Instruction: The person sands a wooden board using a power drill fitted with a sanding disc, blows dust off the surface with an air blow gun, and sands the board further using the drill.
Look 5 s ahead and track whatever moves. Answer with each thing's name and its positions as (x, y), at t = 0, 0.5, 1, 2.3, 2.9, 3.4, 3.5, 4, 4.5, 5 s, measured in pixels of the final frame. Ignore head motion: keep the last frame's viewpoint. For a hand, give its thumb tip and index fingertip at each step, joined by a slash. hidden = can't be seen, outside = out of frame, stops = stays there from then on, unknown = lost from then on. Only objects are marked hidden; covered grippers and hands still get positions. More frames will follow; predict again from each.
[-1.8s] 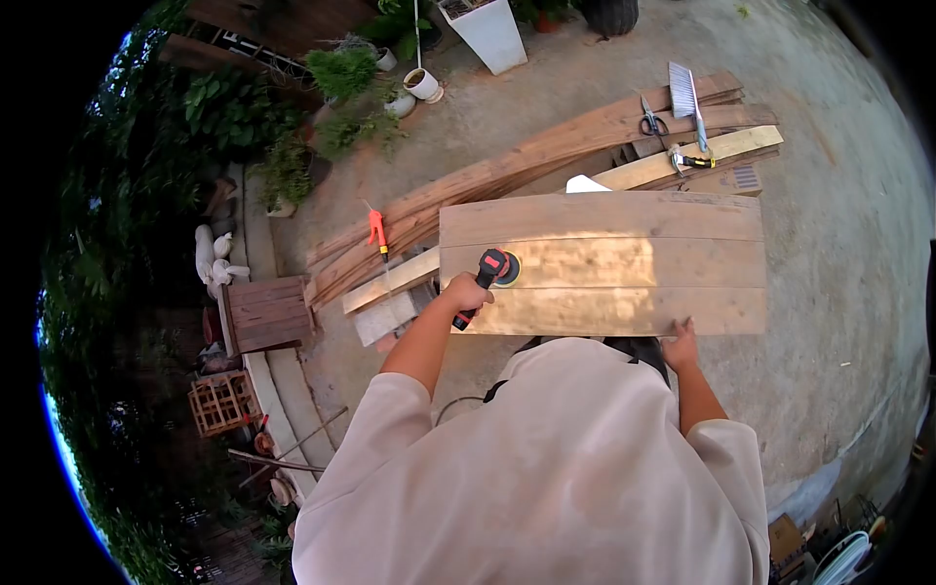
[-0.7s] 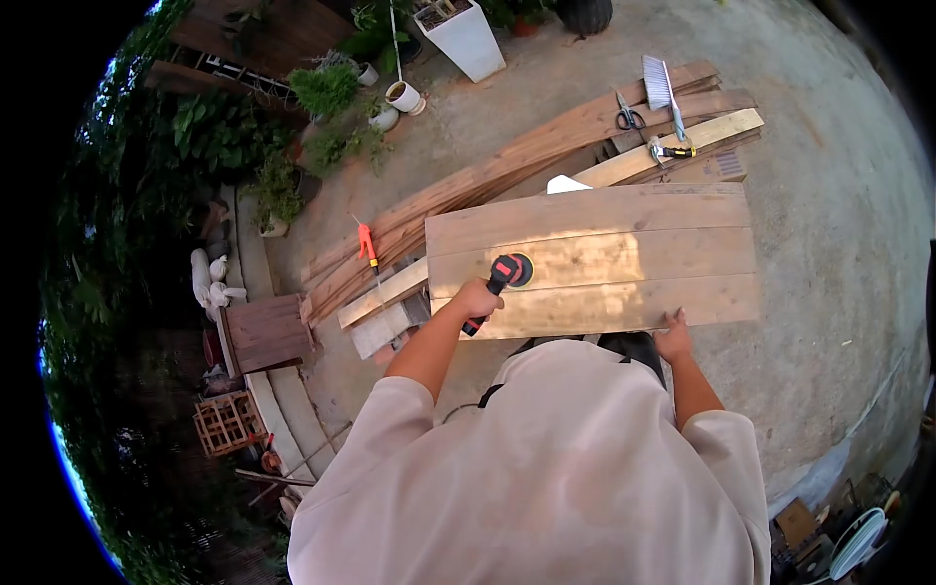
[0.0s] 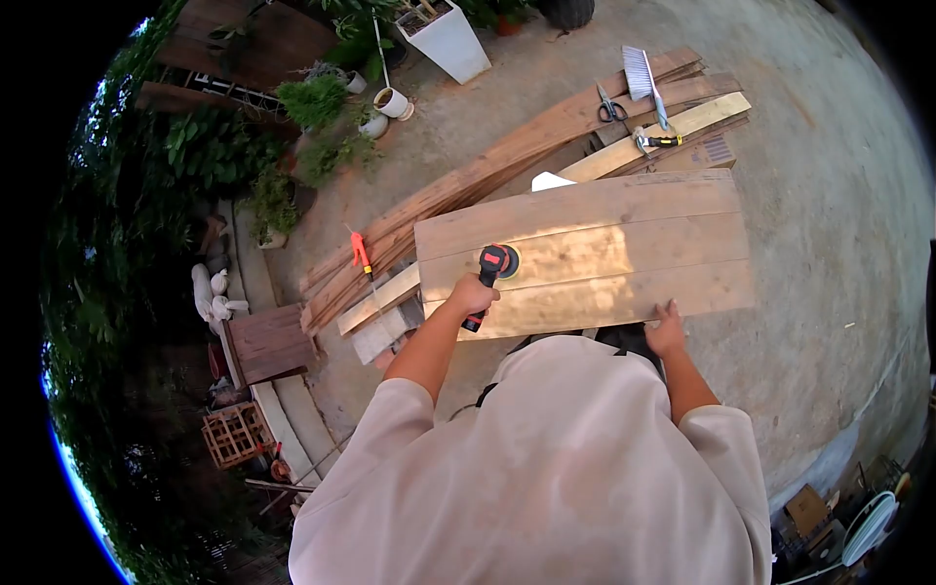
red and black cordless drill: (488, 271) (494, 260) (532, 249) (442, 256) (427, 257) (418, 262) (430, 264) (404, 265) (390, 271) (381, 290)
black and yellow sanding disc: (505, 262) (511, 252) (552, 244) (457, 251) (437, 253) (435, 260) (450, 258) (417, 261) (404, 265) (405, 288)
left hand: (497, 299)/(488, 301) (504, 286)/(496, 289) (541, 276)/(533, 278) (452, 278)/(447, 280) (440, 278)/(434, 283) (436, 281)/(432, 286) (443, 282)/(439, 287) (419, 284)/(415, 289) (408, 287)/(404, 292) (400, 300)/(396, 305)

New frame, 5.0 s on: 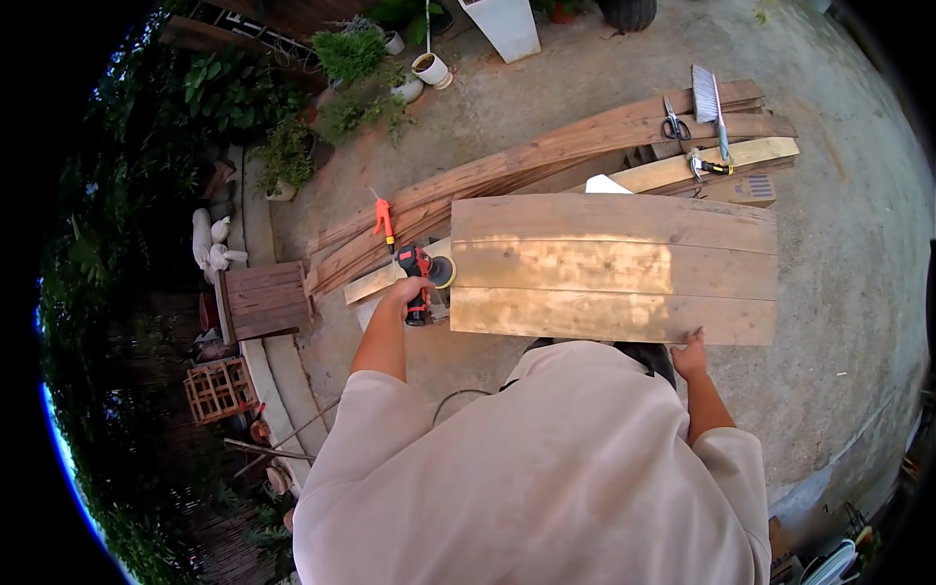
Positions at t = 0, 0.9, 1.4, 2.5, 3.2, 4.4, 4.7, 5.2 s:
red and black cordless drill: (414, 271) (416, 280) (418, 299) (418, 265) (430, 272) (450, 303) (454, 317) (480, 274)
black and yellow sanding disc: (440, 272) (440, 276) (440, 291) (437, 260) (456, 266) (513, 259) stops
left hand: (433, 284)/(429, 289) (436, 294)/(431, 299) (439, 315)/(436, 317) (437, 285)/(433, 286) (445, 293)/(441, 292) (465, 342)/(482, 317) (482, 344)/(488, 318) (493, 297)/(489, 297)
right hand: (673, 349)/(690, 332) (672, 349)/(690, 331) (674, 351)/(691, 332) (694, 350)/(664, 337) (672, 349)/(664, 349) (562, 302)/(566, 291) (473, 334)/(475, 301) (686, 352)/(692, 347)

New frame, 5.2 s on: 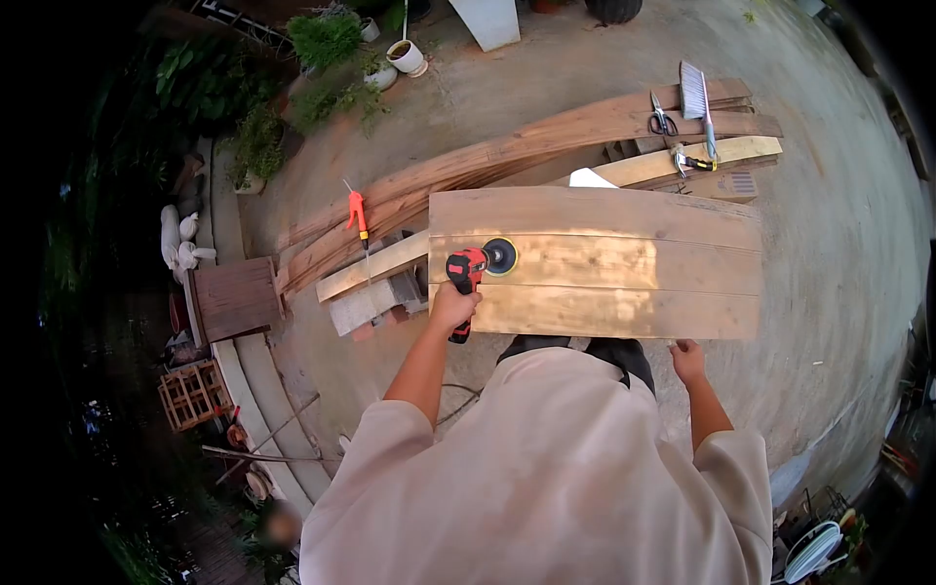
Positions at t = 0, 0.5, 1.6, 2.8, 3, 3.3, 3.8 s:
red and black cordless drill: (464, 272) (478, 264) (478, 264) (479, 264) (481, 263) (475, 265) (448, 308)
left hand: (478, 295)/(473, 296) (484, 289)/(479, 290) (495, 285)/(483, 288) (488, 291)/(483, 288) (489, 291)/(484, 288) (489, 292)/(486, 285) (464, 343)/(486, 320)
right hand: (672, 347)/(677, 342) (677, 390)/(679, 390) (678, 382)/(680, 381) (675, 390)/(676, 390) (676, 388)/(677, 388) (678, 387)/(679, 386) (632, 302)/(636, 288)

